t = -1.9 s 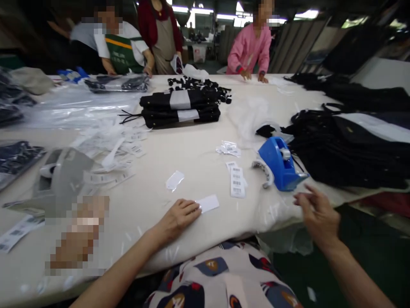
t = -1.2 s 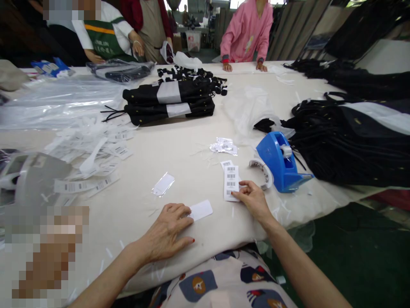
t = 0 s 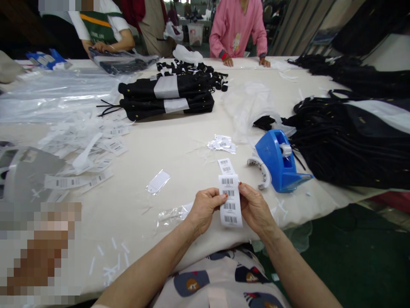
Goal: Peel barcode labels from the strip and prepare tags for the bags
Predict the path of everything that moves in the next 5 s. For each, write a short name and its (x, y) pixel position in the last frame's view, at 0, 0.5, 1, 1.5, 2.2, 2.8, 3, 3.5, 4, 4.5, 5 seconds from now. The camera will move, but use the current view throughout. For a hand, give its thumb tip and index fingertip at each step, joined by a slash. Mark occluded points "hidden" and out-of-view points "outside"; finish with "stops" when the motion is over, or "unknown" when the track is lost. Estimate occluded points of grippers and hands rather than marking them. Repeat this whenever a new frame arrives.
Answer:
single barcode sticker: hidden hidden hidden hidden hidden (233, 176) (233, 177) (230, 183) (230, 186) (250, 164) (249, 192)
left hand: (231, 196)/(228, 198) (232, 199)/(229, 201) (231, 195)/(228, 199) (228, 195)/(226, 197) (230, 192)/(228, 191) (233, 186)/(232, 187) (235, 187)/(233, 186) (232, 187)/(231, 190) (234, 190)/(231, 196) (235, 185)/(234, 189) (228, 182)/(231, 194)
right hand: (238, 186)/(233, 186) (243, 184)/(238, 180) (239, 184)/(235, 178) (237, 185)/(234, 180) (237, 187)/(237, 186) (237, 179)/(241, 169) (237, 184)/(237, 171) (235, 189)/(230, 183) (235, 187)/(232, 191) (257, 172)/(254, 171) (244, 204)/(247, 187)

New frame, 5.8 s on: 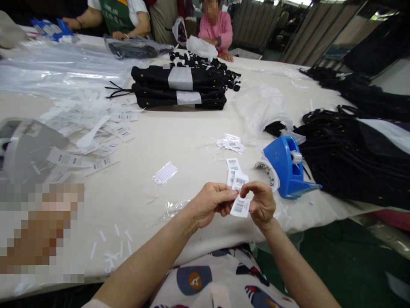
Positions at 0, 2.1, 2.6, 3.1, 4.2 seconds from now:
white barcode label strip: (241, 205) (231, 189) stops
single barcode sticker: hidden (217, 197) hidden hidden (200, 204)
left hand: (242, 194)/(236, 201) (119, 251)/(119, 256) (113, 253)/(108, 255) (113, 252)/(111, 250) (188, 218)/(195, 215)
right hand: (251, 209)/(248, 188) (224, 194)/(225, 190) unknown

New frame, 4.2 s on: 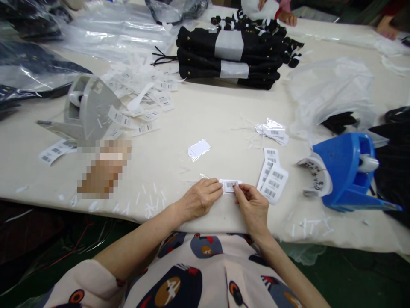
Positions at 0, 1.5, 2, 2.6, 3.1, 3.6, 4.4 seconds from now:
single barcode sticker: (231, 186) (241, 180) (235, 186) stops
left hand: (218, 195)/(224, 194) (221, 182)/(224, 172) (222, 193)/(225, 193) (221, 193)/(224, 193) (222, 193)/(228, 190) stops
right hand: (237, 187)/(238, 188) (248, 184)/(250, 184) (239, 183)/(243, 186) (238, 184)/(241, 187) (238, 184)/(240, 187) (240, 185)/(242, 182) (235, 200)/(231, 187)

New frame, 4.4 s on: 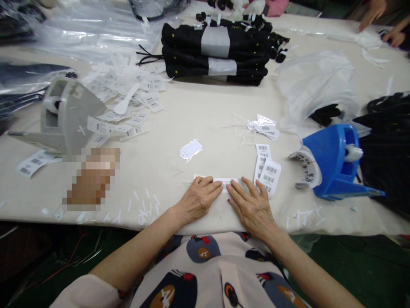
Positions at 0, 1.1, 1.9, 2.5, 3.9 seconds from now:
single barcode sticker: (229, 186) (227, 188) (229, 196) hidden hidden
white hang tag in clear sleeve: (224, 184) (224, 187) (226, 195) (221, 191) (276, 127)
left hand: (215, 194)/(222, 189) (214, 188)/(214, 182) (222, 197)/(220, 192) (231, 191)/(227, 186) (228, 152)/(226, 153)
right hand: (229, 198)/(225, 185) (237, 188)/(237, 184) (236, 191)/(239, 186) (239, 191)/(234, 190) (276, 127)/(277, 128)

